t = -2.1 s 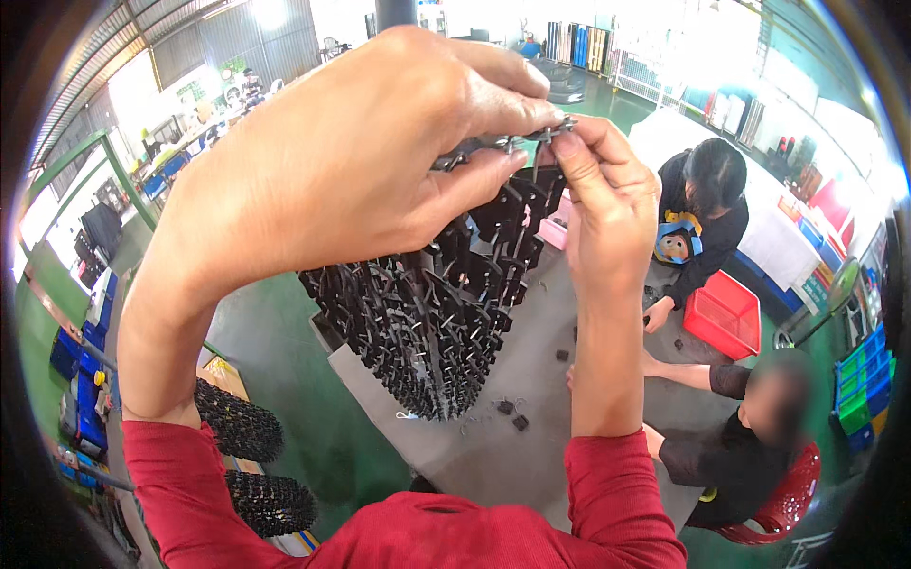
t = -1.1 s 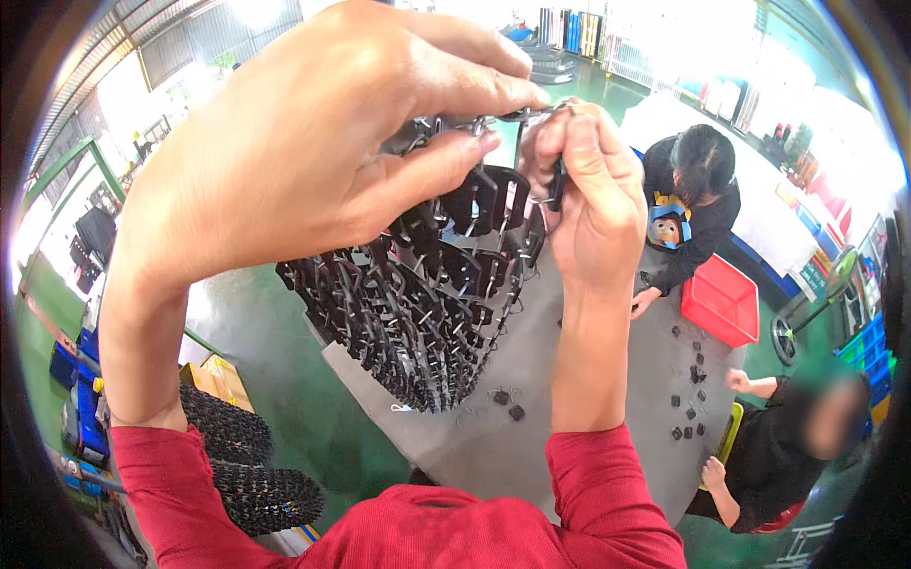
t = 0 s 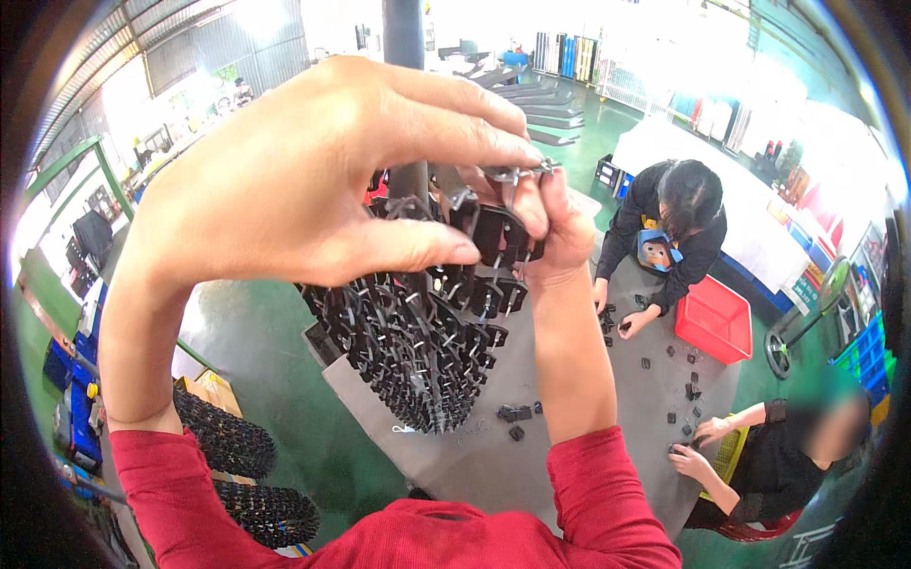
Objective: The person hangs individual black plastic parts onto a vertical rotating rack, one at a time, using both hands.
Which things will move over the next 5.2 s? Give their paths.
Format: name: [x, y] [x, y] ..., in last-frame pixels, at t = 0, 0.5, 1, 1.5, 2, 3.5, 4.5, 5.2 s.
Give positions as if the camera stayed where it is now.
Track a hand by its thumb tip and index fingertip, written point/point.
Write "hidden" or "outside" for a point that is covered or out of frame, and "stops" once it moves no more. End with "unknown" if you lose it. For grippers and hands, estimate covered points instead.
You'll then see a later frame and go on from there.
metal rotating rack with hanging black parts: [413, 313] [389, 296] [390, 292] [376, 296] [386, 301] [340, 276] hidden [304, 303]
chain of black parts on hooks: [510, 292] [517, 324] [529, 407] hidden hidden hidden hidden hidden
chain of black parts on hooks: hidden hidden hidden [472, 287] [492, 300] hidden hidden hidden
chain of black parts on hooks: hidden hidden hidden hidden hidden [421, 298] [592, 353] hidden
left hand: [441, 247]/[511, 149] [470, 218]/[520, 141] [427, 205]/[503, 115] [396, 248]/[470, 152] [410, 246]/[479, 152] [365, 213]/[435, 157] unknown
right hand: [563, 171]/[514, 209] [594, 193]/[579, 215] [602, 242]/[606, 232] [538, 174]/[471, 180] [556, 174]/[514, 218] [501, 184]/[461, 240] [655, 231]/[653, 234] [234, 49]/[272, 53]

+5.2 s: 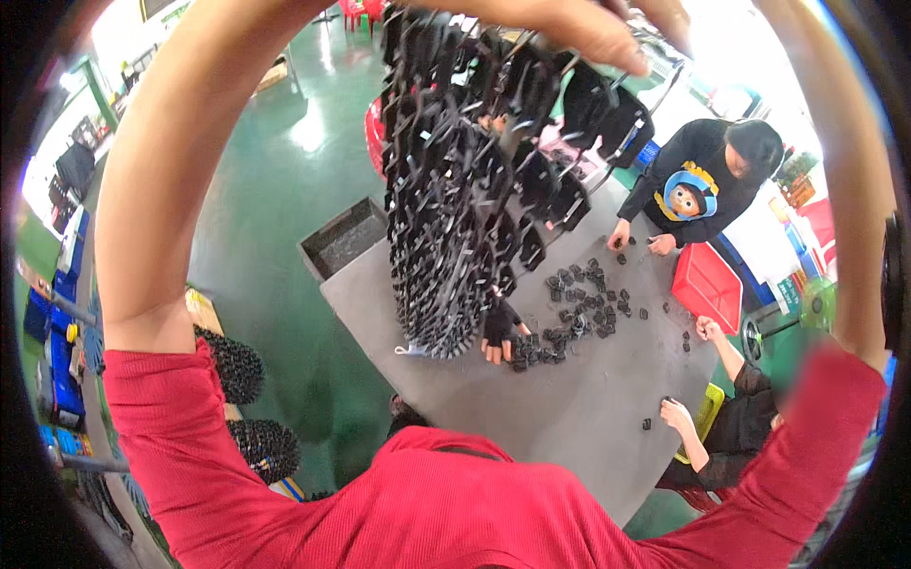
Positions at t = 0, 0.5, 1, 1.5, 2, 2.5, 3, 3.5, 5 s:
metal rotating rack with hanging black parts: [455, 185] [447, 232] [514, 235] [595, 211] [624, 197] [620, 207] [623, 205] [640, 202] [624, 208]
chain of black parts on hooks: hidden hidden hidden [596, 205] [619, 188] [616, 205] [622, 279] hidden hidden
chain of black parts on hooks: hidden hidden hidden hidden hidden hidden hidden [631, 191] [612, 301]
left hand: [630, 53]/[688, 35] [694, 83]/[680, 48] [688, 119]/[655, 67] [658, 122]/[674, 63] [648, 116]/[676, 71] [642, 108]/[683, 74] [647, 97]/[689, 62] [679, 115]/[688, 78] [657, 109]/[700, 54]

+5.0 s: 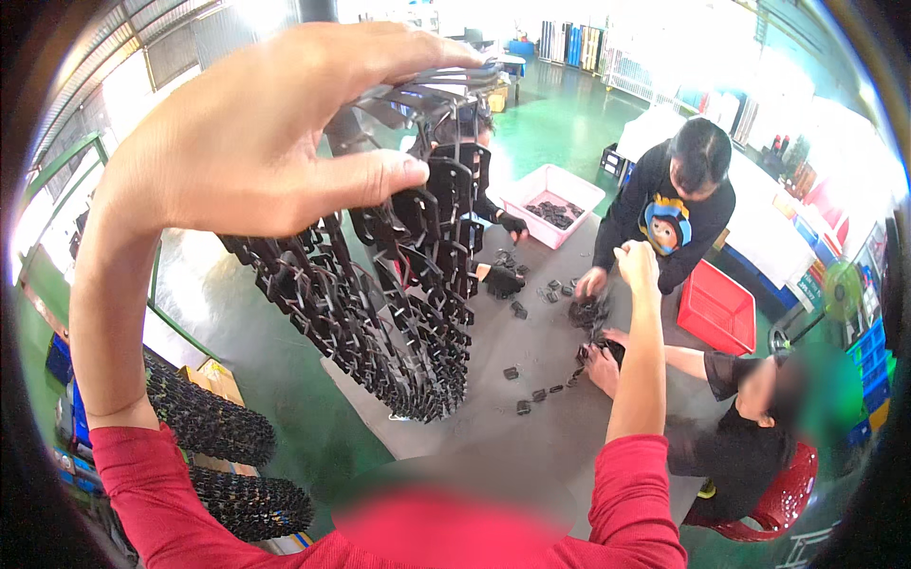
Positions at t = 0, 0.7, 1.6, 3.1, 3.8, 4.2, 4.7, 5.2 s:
metal rotating rack with hanging black parts: [377, 284] [378, 281] [374, 284] [364, 270] [332, 285] [331, 279] [318, 282] [312, 287]
chain of black parts on hooks: hidden [473, 248] [488, 260] hidden hidden hidden hidden hidden
chain of black parts on hooks: hidden hidden hidden [486, 269] [495, 360] hidden hidden hidden
chain of black parts on hooks: hidden hidden hidden hidden hidden [370, 259] [489, 300] [445, 378]
left hand: [389, 162]/[464, 54] [389, 169]/[448, 97] [419, 181]/[465, 93] [399, 173]/[446, 102] [363, 220]/[425, 101] [356, 204]/[408, 115] [352, 202]/[419, 110] [306, 223]/[393, 111]
right hand: [618, 238]/[622, 239] [475, 123]/[456, 113] [539, 120]/[515, 105] [567, 127]/[550, 123] [573, 198]/[569, 178] [435, 155]/[429, 135] [627, 179]/[617, 172] [546, 200]/[541, 175]

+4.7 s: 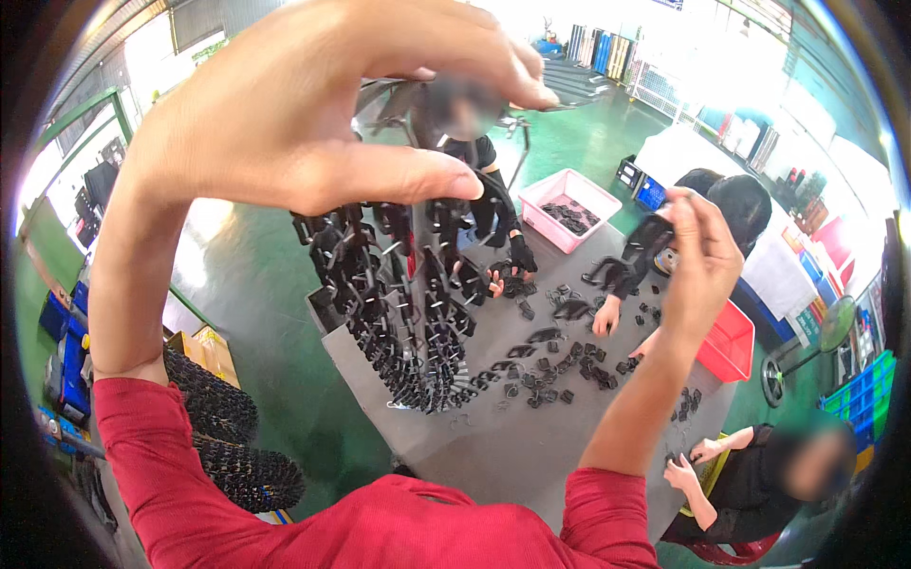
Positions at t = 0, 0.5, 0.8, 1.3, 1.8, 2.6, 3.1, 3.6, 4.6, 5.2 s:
metal rotating rack with hanging black parts: [391, 270] [385, 276] [367, 275] [372, 280] [385, 261] hidden hidden [436, 284] [435, 238] [436, 245]
chain of black parts on hooks: [572, 310] [538, 391] hidden hidden hidden hidden hidden hidden hidden hidden
chain of black parts on hooks: hidden hidden [467, 296] [480, 306] [568, 326] hidden hidden hidden hidden hidden
chain of black parts on hooks: hidden hidden hidden hidden hidden hidden hidden hidden [548, 284] [586, 358]
left hand: [446, 183]/[537, 98] [391, 199]/[510, 93] [397, 195]/[490, 111] [405, 206]/[516, 141] [415, 167]/[498, 95] unknown
right hand: [681, 202]/[671, 193] [608, 211]/[604, 184] [529, 165]/[512, 140] [569, 170]/[538, 159] [695, 215]/[675, 215] unknown

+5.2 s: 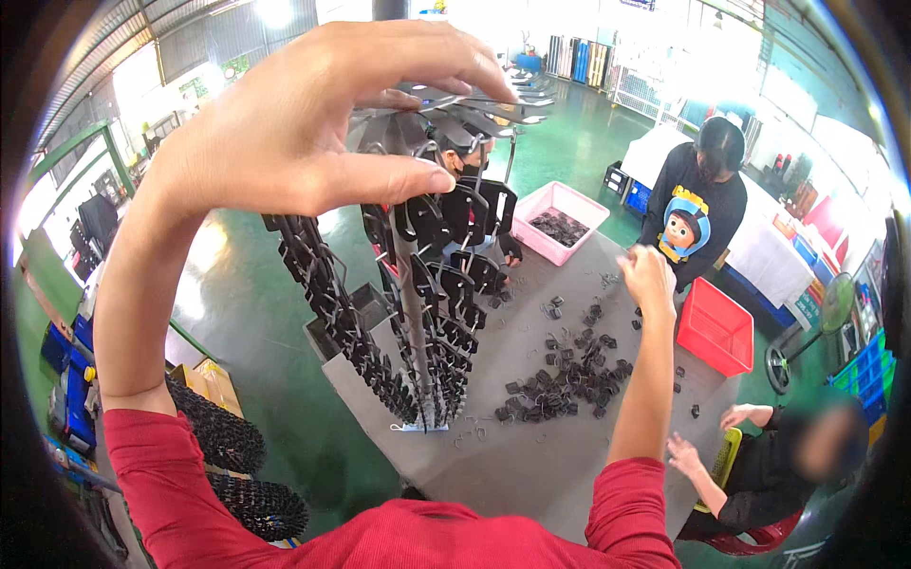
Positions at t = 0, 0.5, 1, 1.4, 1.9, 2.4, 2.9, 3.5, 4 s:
metal rotating rack with hanging black parts: [401, 277] [395, 265] [390, 277] [382, 278] [376, 286] [367, 267] [360, 264] [344, 267] [337, 263]
chain of black parts on hooks: hidden [473, 270] [482, 294] [486, 298] [581, 338] hidden hidden hidden hidden
chain of black parts on hooks: hidden hidden hidden hidden hidden [433, 278] [430, 273] [544, 322] hidden
left hand: [426, 179]/[511, 83] [414, 180]/[469, 123] [430, 178]/[481, 123] [444, 178]/[504, 126] [403, 203]/[499, 100] [388, 208]/[442, 128] [376, 192]/[430, 120] [366, 164]/[430, 100] [343, 189]/[423, 118]
right hand: [625, 259]/[633, 254] [518, 147]/[479, 203] [527, 139]/[500, 185] [531, 144]/[510, 188] [637, 227]/[634, 238] [521, 162]/[493, 158] [486, 148]/[437, 181] [628, 192]/[619, 197] [495, 178]/[481, 167]

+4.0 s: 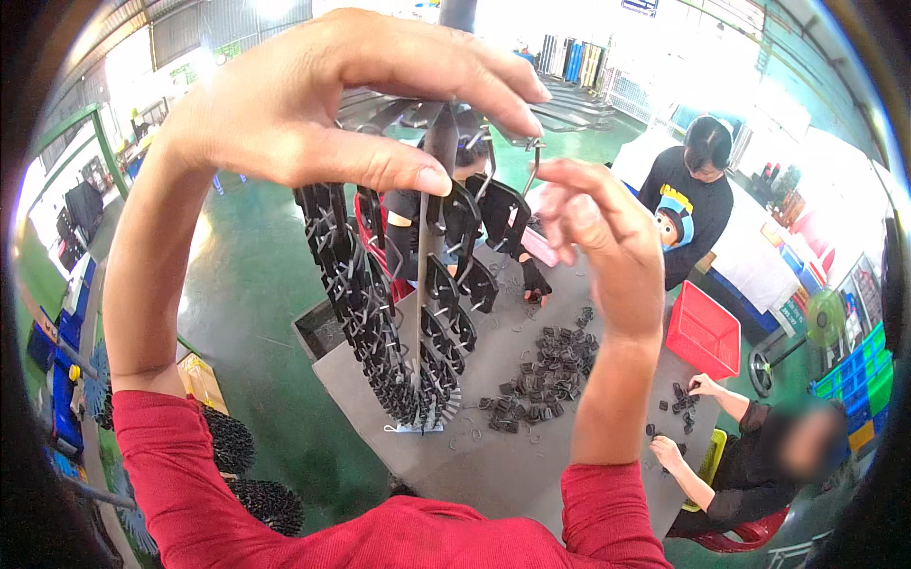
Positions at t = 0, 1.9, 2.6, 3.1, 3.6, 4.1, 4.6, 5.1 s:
metal rotating rack with hanging black parts: [413, 277] [449, 278] [416, 276] [396, 275] [371, 306] [403, 312] [441, 325] [479, 306]
chain of black parts on hooks: hidden [538, 326] [573, 351] hidden hidden hidden hidden hidden
chain of black parts on hooks: hidden hidden hidden hidden hidden hidden [524, 336] [543, 283]
left hand: [428, 190]/[525, 122] [496, 160]/[555, 137] unknown
right hand: [564, 191]/[543, 176] [614, 186]/[578, 211] [659, 220]/[647, 228] [675, 190]/[679, 186] [383, 4]/[425, 5] [405, 3]/[439, 3] unknown

